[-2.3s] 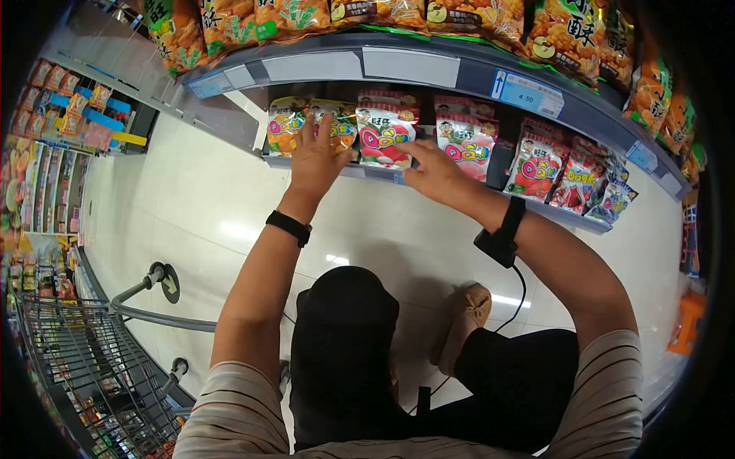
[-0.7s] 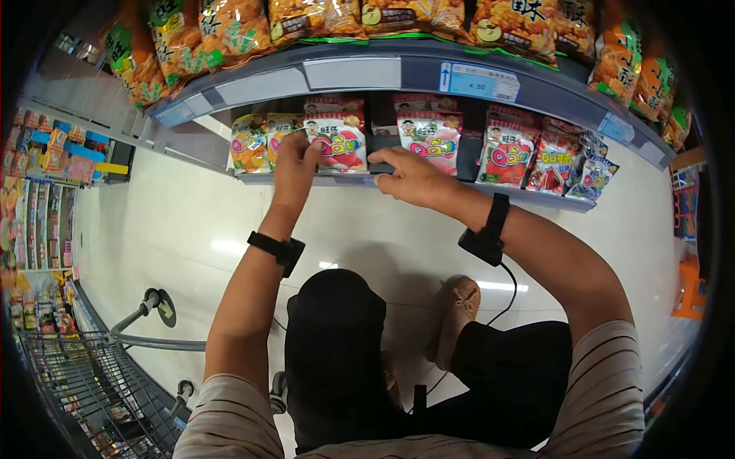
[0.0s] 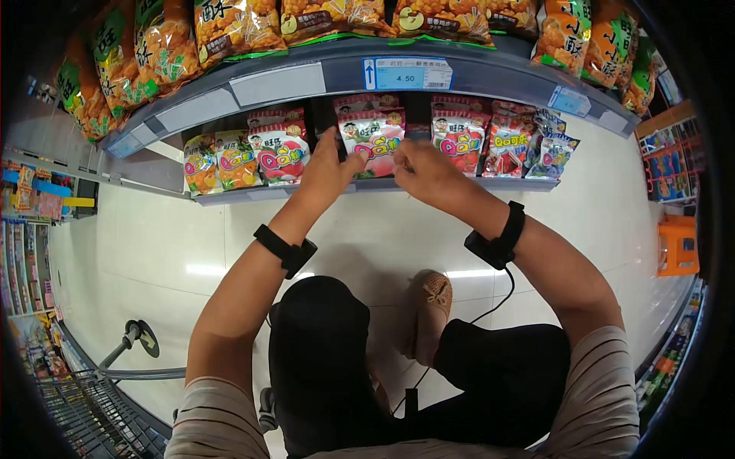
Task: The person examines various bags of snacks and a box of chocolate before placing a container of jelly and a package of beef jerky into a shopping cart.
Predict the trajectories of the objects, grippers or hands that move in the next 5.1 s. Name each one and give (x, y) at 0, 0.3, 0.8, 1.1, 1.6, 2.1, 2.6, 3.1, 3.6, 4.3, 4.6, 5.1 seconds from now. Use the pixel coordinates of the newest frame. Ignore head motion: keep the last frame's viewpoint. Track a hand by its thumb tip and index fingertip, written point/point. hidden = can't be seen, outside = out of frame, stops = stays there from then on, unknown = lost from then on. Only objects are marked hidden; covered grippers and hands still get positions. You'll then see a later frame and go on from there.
pink peach gummy bag: (373, 143) (371, 142) (374, 146) (394, 144) (395, 144) stops
pink and white lychee gummy bag: (281, 153) (281, 153) (281, 153) (281, 153) (281, 153) (285, 155) (332, 148) (330, 140) stops
pink and white lychee gummy bag: hidden hidden hidden hidden hidden hidden (264, 128) (292, 154) (281, 156) (278, 148) stops
left hand: (360, 153)/(332, 128) (366, 146)/(351, 136) (367, 146)/(357, 135) (389, 145)/(378, 134) (363, 153)/(349, 132) (272, 145)/(267, 135) (323, 127)/(321, 118) (303, 114)/(305, 100) (283, 133)/(287, 112) (377, 134)/(364, 133) (384, 131)/(364, 134) (380, 119)/(370, 109)
right hand: (397, 172)/(399, 159) (391, 169)/(391, 146) (395, 163)/(393, 147) (406, 163)/(410, 148) (407, 158)/(413, 138) (371, 187)/(369, 172) (365, 191)/(360, 173) (365, 190)/(355, 164) (351, 186)/(340, 155) (393, 183)/(394, 167) (402, 187)/(401, 167) (399, 185)/(403, 172)

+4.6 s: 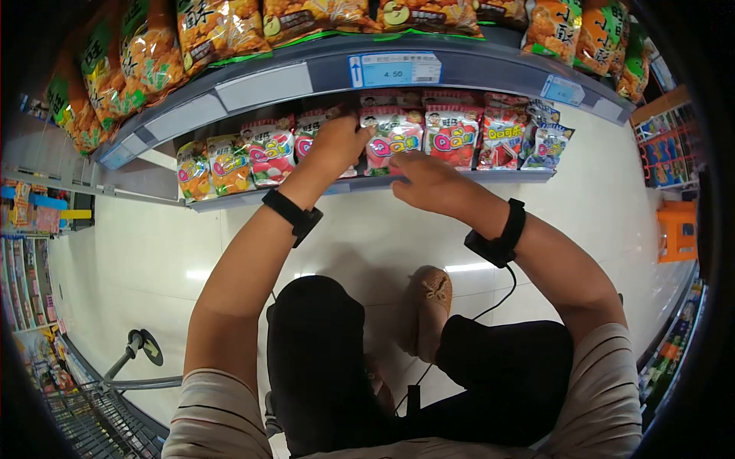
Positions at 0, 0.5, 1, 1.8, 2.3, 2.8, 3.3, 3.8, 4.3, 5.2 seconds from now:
pink peach gummy bag: (392, 138) (392, 138) (392, 138) (392, 138) (390, 139) (379, 149) (376, 151) (379, 144) (375, 142) (385, 147)
left hand: (375, 128)/(356, 133) (371, 117)/(361, 107) (366, 114)/(357, 104) (372, 100)/(361, 92) (373, 123)/(356, 126) (364, 118)/(369, 125) (356, 106)/(357, 118) (346, 122)/(348, 129) (344, 118)/(347, 128) (393, 131)/(387, 126)
right hand: (396, 185)/(394, 164) (393, 183)/(397, 169) (396, 186)/(396, 168) (393, 177)/(396, 169) (391, 168)/(396, 163) (373, 168)/(391, 134) (396, 141)/(388, 145) (404, 123)/(393, 133) (397, 123)/(387, 129) (411, 118)/(393, 128)

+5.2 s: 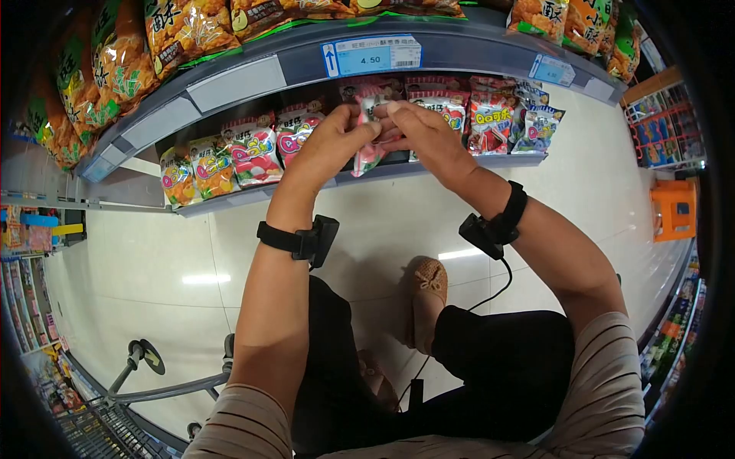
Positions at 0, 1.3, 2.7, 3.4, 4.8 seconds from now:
pink peach gummy bag: (369, 138) (345, 130) (315, 136) (326, 137) (319, 140)
left hand: (375, 120)/(370, 116) (333, 106)/(354, 112) (316, 115)/(361, 121) (326, 112)/(371, 127) (324, 116)/(364, 128)
right hand: (394, 106)/(375, 117) (382, 95)/(368, 117) (365, 130)/(358, 100) (384, 100)/(379, 109) (382, 99)/(378, 116)

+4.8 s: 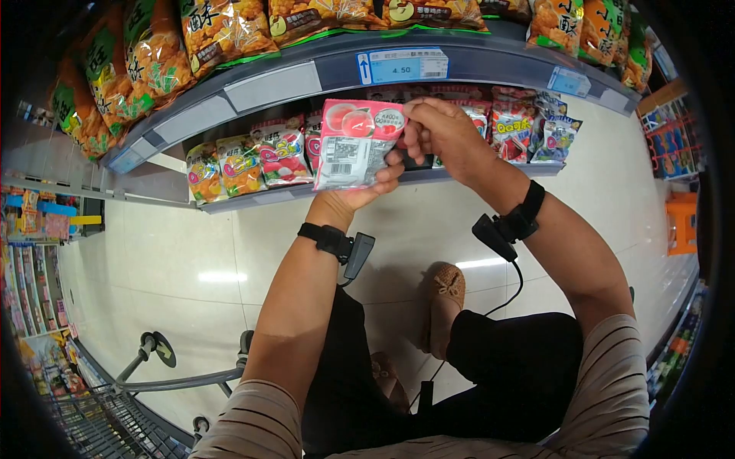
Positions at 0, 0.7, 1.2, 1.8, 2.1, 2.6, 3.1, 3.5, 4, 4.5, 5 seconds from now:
pink peach gummy bag: (357, 143) (393, 133) (403, 135) (398, 137) (397, 136) (400, 128) stops
red strawberry gummy bag: (473, 119) (473, 119) (473, 119) (473, 119) (473, 119) (473, 119) (469, 134) (495, 167) (442, 139) (425, 136) (422, 129)
left hand: (354, 121)/(392, 134) (363, 114)/(365, 123) (385, 129)/(378, 135) (384, 124)/(371, 127) (378, 122)/(366, 126) (405, 116)/(393, 111) (430, 127)/(425, 122) (443, 119)/(444, 123) (405, 122)/(409, 129) (388, 128)/(388, 136) (385, 122)/(388, 125)
right hand: (409, 107)/(406, 123) (438, 101)/(426, 117) (429, 108)/(425, 116) (413, 140)/(407, 137) (407, 149)/(401, 144) (435, 118)/(431, 128) (471, 117)/(474, 125) (494, 119)/(489, 126) (467, 89)/(441, 100) (454, 105)/(433, 115) (449, 113)/(436, 112)

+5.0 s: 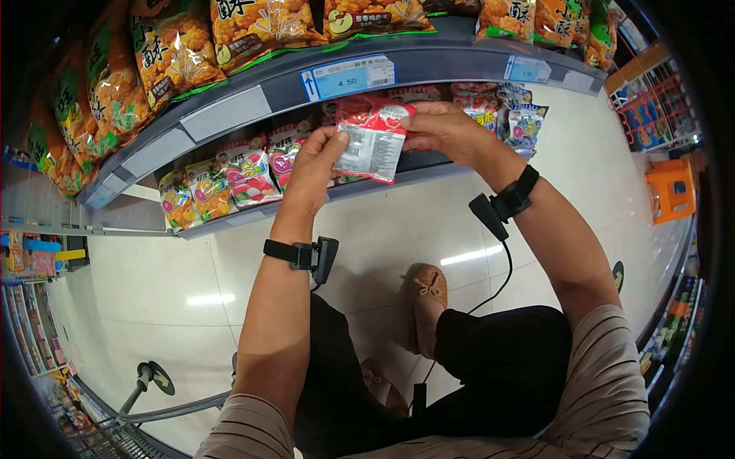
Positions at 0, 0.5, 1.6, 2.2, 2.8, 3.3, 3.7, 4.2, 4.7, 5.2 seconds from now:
red strawberry gummy bag: (372, 139) (377, 139) (394, 139) (426, 127) (426, 129) (409, 116) stops
blue blueberry gummy bag: (525, 129) (525, 129) (525, 129) (525, 129) (525, 129) (520, 127) (538, 133) (470, 166) (448, 141) (444, 148)
left hand: (343, 133)/(347, 136) (343, 133)/(349, 137) (372, 129)/(395, 134) (401, 150)/(398, 146) (426, 158)/(414, 131) (411, 142)/(408, 134) (411, 146)/(410, 142) (437, 165)/(448, 162) (414, 152)/(421, 146) (419, 152)/(419, 149)
right hand: (405, 117)/(392, 117) (405, 115)/(390, 118) (419, 104)/(411, 107) (432, 109)/(437, 119) (425, 118)/(435, 115) (521, 112)/(523, 106) (559, 118)/(555, 118) (501, 137)/(495, 145) (474, 146)/(456, 141) (463, 144)/(450, 146)

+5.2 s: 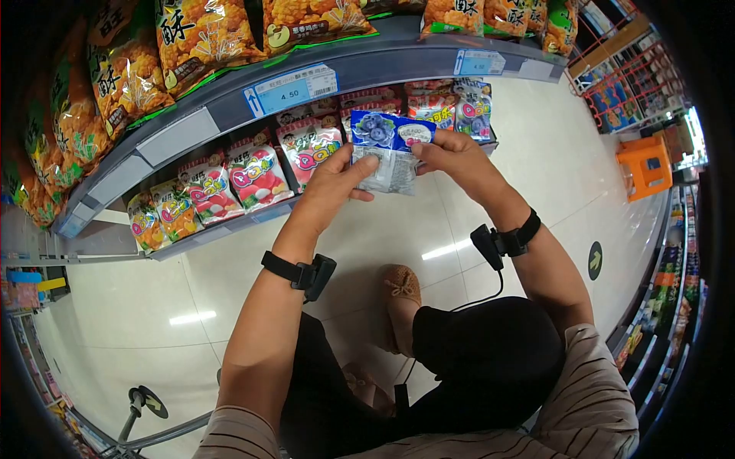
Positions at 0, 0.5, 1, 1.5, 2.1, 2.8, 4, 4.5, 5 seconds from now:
blue blueberry gummy bag: (388, 153) (387, 152) (394, 176) (429, 150) (480, 121) (475, 121) (483, 117) stops
left hand: (372, 156)/(373, 153) (366, 153)/(372, 150) (371, 159)/(386, 175) (376, 160)/(396, 174) (374, 162)/(387, 180) (378, 172)/(386, 184) (380, 176)/(383, 186) stops
right hand: (415, 144)/(403, 147) (410, 155)/(401, 154) (427, 153)/(407, 124) (462, 136)/(456, 134) (495, 109)/(494, 102) (480, 137)/(491, 125) (450, 152)/(445, 126) (443, 157)/(439, 127) (436, 159)/(433, 131)

